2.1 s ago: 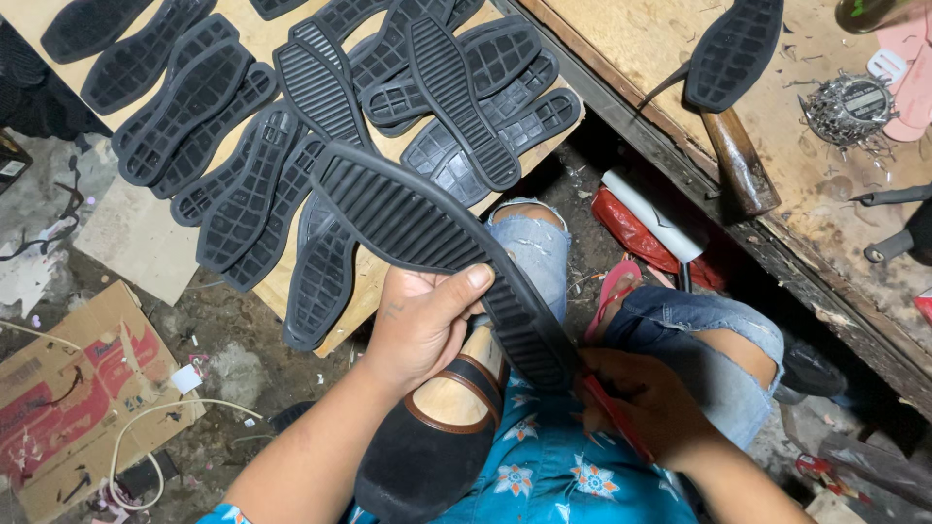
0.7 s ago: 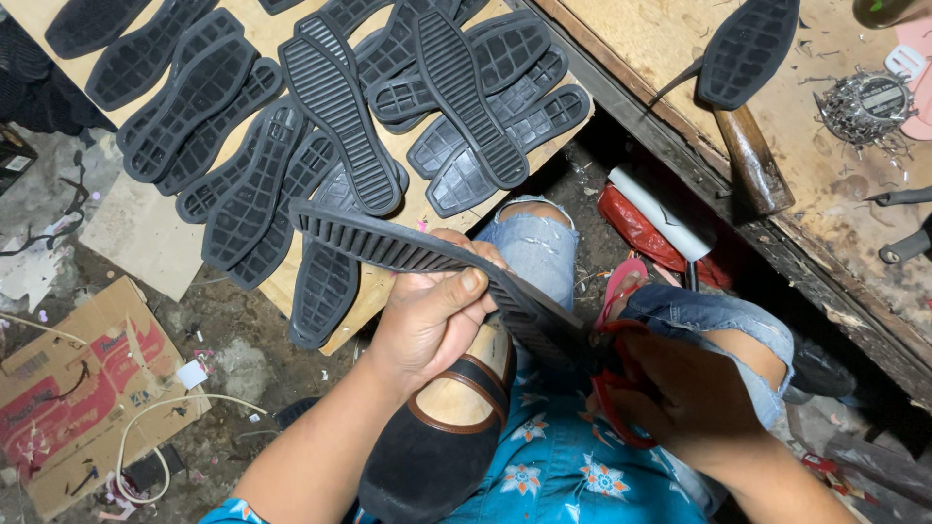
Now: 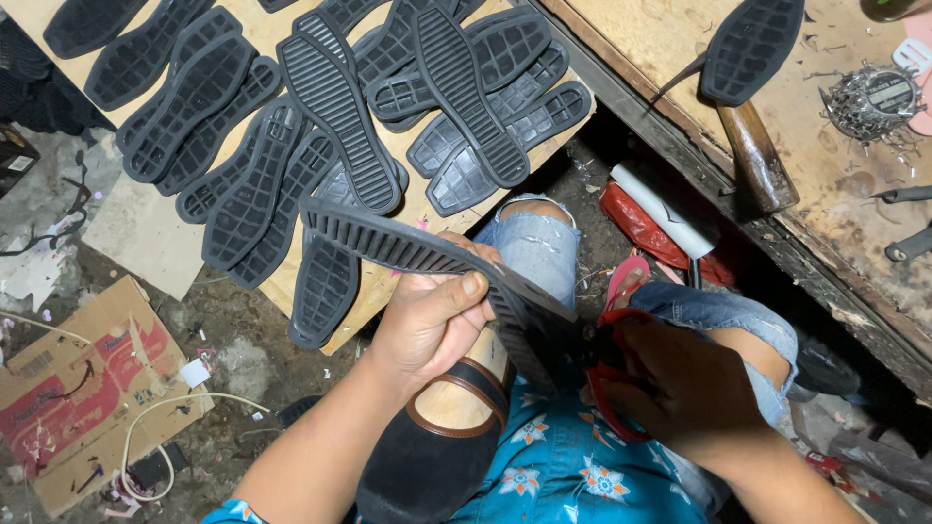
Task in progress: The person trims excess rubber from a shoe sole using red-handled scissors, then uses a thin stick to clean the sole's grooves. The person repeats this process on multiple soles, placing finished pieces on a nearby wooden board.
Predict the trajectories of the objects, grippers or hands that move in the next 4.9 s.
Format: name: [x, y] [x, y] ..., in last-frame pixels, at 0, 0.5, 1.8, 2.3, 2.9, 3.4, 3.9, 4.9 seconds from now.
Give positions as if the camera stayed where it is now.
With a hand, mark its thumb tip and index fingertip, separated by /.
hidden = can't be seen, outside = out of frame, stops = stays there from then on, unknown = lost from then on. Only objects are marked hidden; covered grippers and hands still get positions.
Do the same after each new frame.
red-handled scissors: [597, 349] [593, 343] [590, 347] [589, 349] [587, 346] [584, 343] [581, 338] [581, 335]
left hand: [472, 281]/[479, 256] [468, 274]/[478, 257] [465, 277]/[474, 250] [467, 279]/[470, 251] [475, 281]/[482, 257] [476, 284]/[489, 257] [479, 288]/[491, 264] [485, 290]/[504, 263]
right hand: [604, 395]/[622, 347] [596, 388]/[612, 337] [593, 397]/[612, 347] [596, 397]/[616, 351] [599, 394]/[614, 346] [592, 392]/[611, 344] [585, 391]/[607, 345] [589, 386]/[607, 330]

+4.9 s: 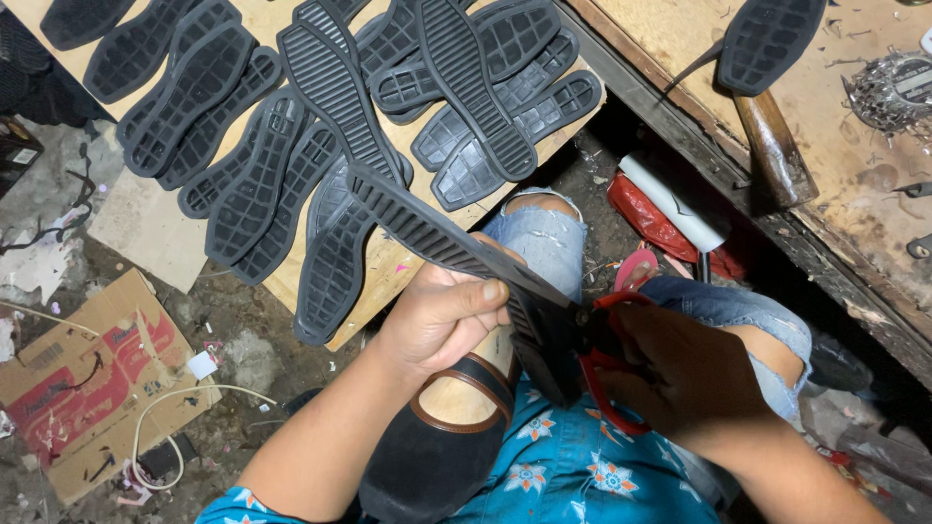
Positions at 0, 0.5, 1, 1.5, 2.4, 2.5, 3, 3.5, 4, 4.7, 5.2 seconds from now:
black ribbed rubber sole: [470, 259] [471, 261] [473, 263] [487, 253] [492, 242] [486, 240] [487, 256] [503, 261] [516, 258] [497, 234] [585, 220]
red-handled scissors: [590, 335] [592, 335] [590, 335] [618, 310] [609, 308] [609, 308] [628, 348] [603, 329] [677, 230] [784, 51] [793, 70]
left hand: [493, 290]/[511, 263] [494, 297]/[513, 269] [501, 296]/[513, 266] [490, 276]/[495, 245] [398, 231]/[503, 199] [384, 226]/[503, 198] [480, 261]/[504, 241] [489, 277]/[509, 259] [520, 275]/[541, 253] [415, 197]/[511, 198] [417, 233]/[453, 206]
right hand: [598, 387]/[617, 331] [604, 387]/[620, 336] [599, 387]/[611, 325] [614, 357]/[601, 310] [613, 355]/[594, 324] [620, 347]/[597, 323] [628, 359]/[625, 317] [607, 363]/[606, 313] [670, 267]/[707, 237] [756, 95]/[780, 87] [635, 247]/[623, 247]

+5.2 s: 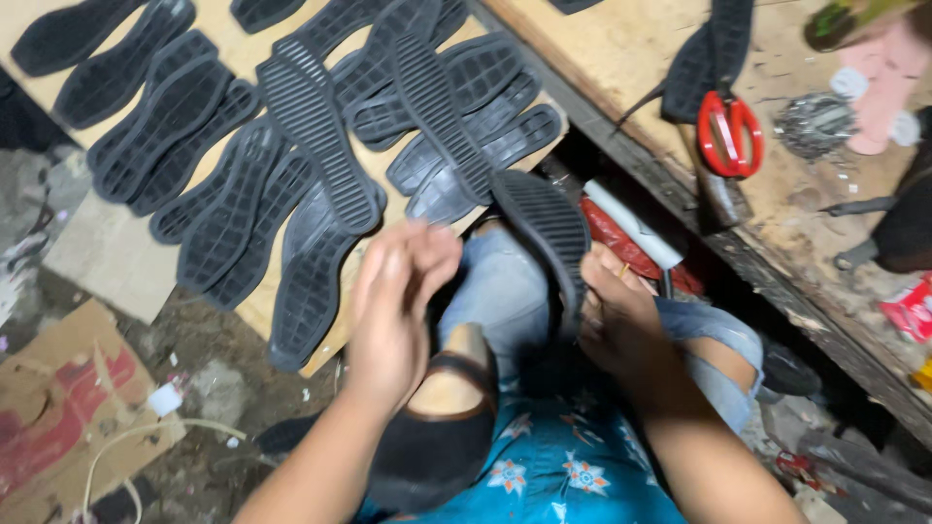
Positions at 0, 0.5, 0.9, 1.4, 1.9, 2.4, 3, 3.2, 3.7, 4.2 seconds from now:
black ribbed rubber sole: [550, 240] [617, 277] [636, 286] [474, 286] [455, 287] [458, 289] [466, 241] [476, 247] [481, 260] [486, 325]
black shoe with brown trim on a last: [437, 422] [437, 422] [455, 320] [462, 306] [443, 320] [445, 320] [455, 270] [467, 276] [469, 291] [499, 350]
left hand: [392, 254]/[426, 228] [509, 494]/[537, 466] [498, 203]/[526, 275] [376, 209]/[458, 197] [450, 277]/[438, 202] [454, 269]/[443, 204] [427, 172]/[422, 152] [455, 207]/[430, 156] [459, 239]/[442, 172] [370, 226]/[463, 246]
right hand: [596, 264]/[586, 264] [599, 299]/[554, 292] [617, 297]/[566, 283] [505, 301]/[511, 288] [499, 307]/[500, 297] [502, 306]/[505, 300] [508, 334]/[527, 273] [510, 339]/[528, 279] [515, 350]/[534, 294] [554, 346]/[576, 289]

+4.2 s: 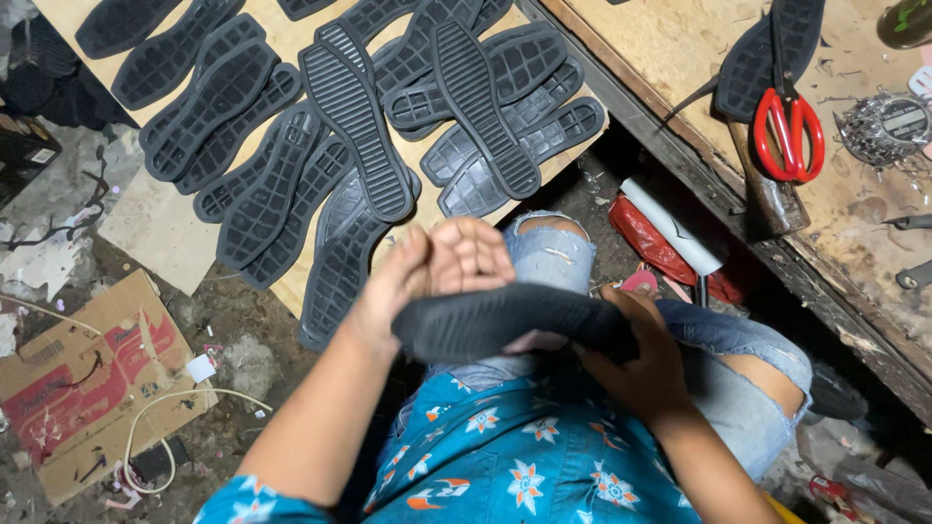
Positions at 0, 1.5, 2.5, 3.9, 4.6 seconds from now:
black ribbed rubber sole: [513, 320] [459, 252] [560, 418] [515, 277] [510, 272]
black shoe with brown trim on a last: [524, 346] [480, 398] [480, 398] [494, 322] [494, 310]
left hand: [405, 215]/[496, 239] [472, 281]/[483, 245] [544, 416]/[564, 411] [444, 178]/[523, 187] [503, 251]/[512, 193]
right hand: [581, 347]/[608, 290] [554, 325]/[566, 285] [564, 374]/[549, 329] [558, 300]/[568, 282] [554, 296]/[565, 275]

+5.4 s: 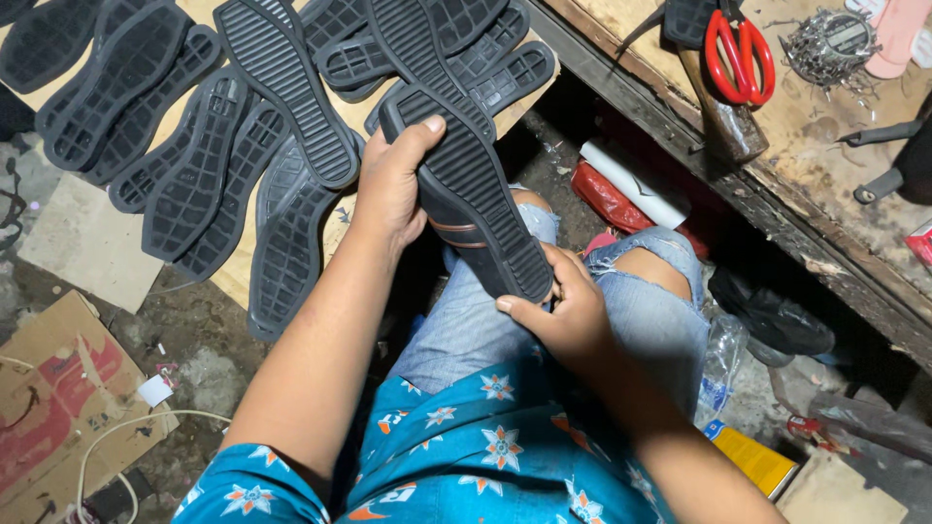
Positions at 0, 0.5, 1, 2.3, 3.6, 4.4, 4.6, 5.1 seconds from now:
black ribbed rubber sole: [469, 192] [467, 191] [494, 182] [530, 183] [499, 201] [500, 201] [499, 198] [525, 181]
black shoe with brown trim on a last: [453, 226] [464, 236] [472, 210] [505, 197] [486, 220] [482, 221] [480, 215] [498, 193]
thin yellowish stick: hidden hidden hidden hidden [576, 275] [574, 286] [569, 281] [608, 285]
left hand: [434, 124]/[439, 100] [476, 190]/[445, 141] [533, 239]/[489, 178] [556, 224]/[529, 190] [528, 258]/[519, 199] [528, 258]/[513, 197] [528, 251]/[512, 194] [547, 221]/[541, 200]
right hand: [503, 305]/[524, 247] [498, 305]/[526, 247] [507, 318]/[546, 250] [538, 304]/[567, 273] [566, 290]/[571, 262] [566, 292]/[564, 274] [561, 292]/[560, 274] [594, 281]/[590, 277]

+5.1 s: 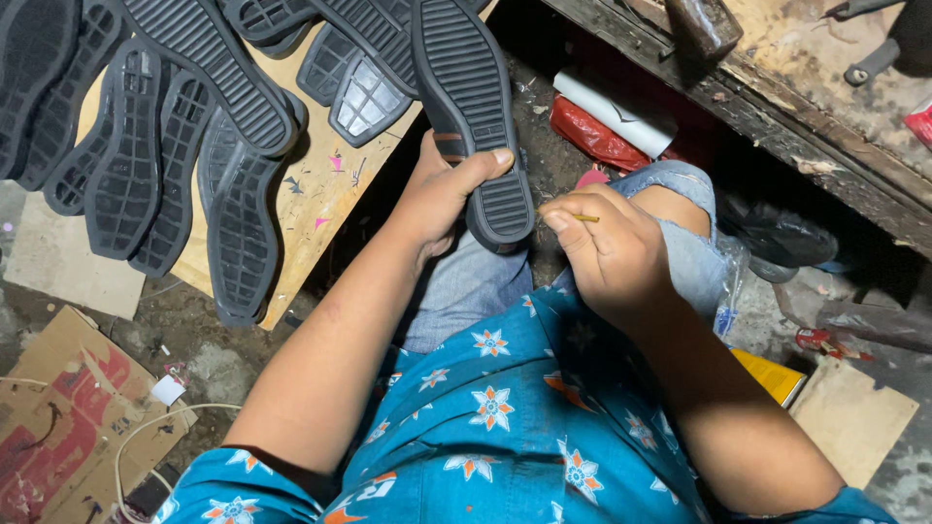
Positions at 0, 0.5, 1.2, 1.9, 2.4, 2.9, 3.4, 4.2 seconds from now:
black ribbed rubber sole: [475, 116] [478, 111] [481, 113] [495, 114] [491, 111] [495, 115] [506, 117] [515, 168]
black shoe with brown trim on a last: [447, 134] [451, 129] [452, 129] [464, 133] [467, 136] [473, 150] [482, 154] [467, 198]
thin yellowish stick: [574, 217] [566, 243] [556, 257] [545, 251] [530, 231] [537, 212] [530, 190] hidden
left hand: [505, 158]/[497, 136] [508, 151]/[502, 133] [512, 152]/[504, 134] [534, 157]/[478, 119] [534, 167]/[479, 122] [542, 186]/[474, 125] [547, 196]/[482, 130] [516, 264]/[485, 131]
right hand: [558, 214]/[553, 211] [552, 242]/[547, 236] [546, 260]/[542, 251] [536, 256]/[532, 241] [525, 238]/[517, 214] [532, 217]/[527, 199] [524, 198]/[521, 177] [539, 209]/[558, 127]

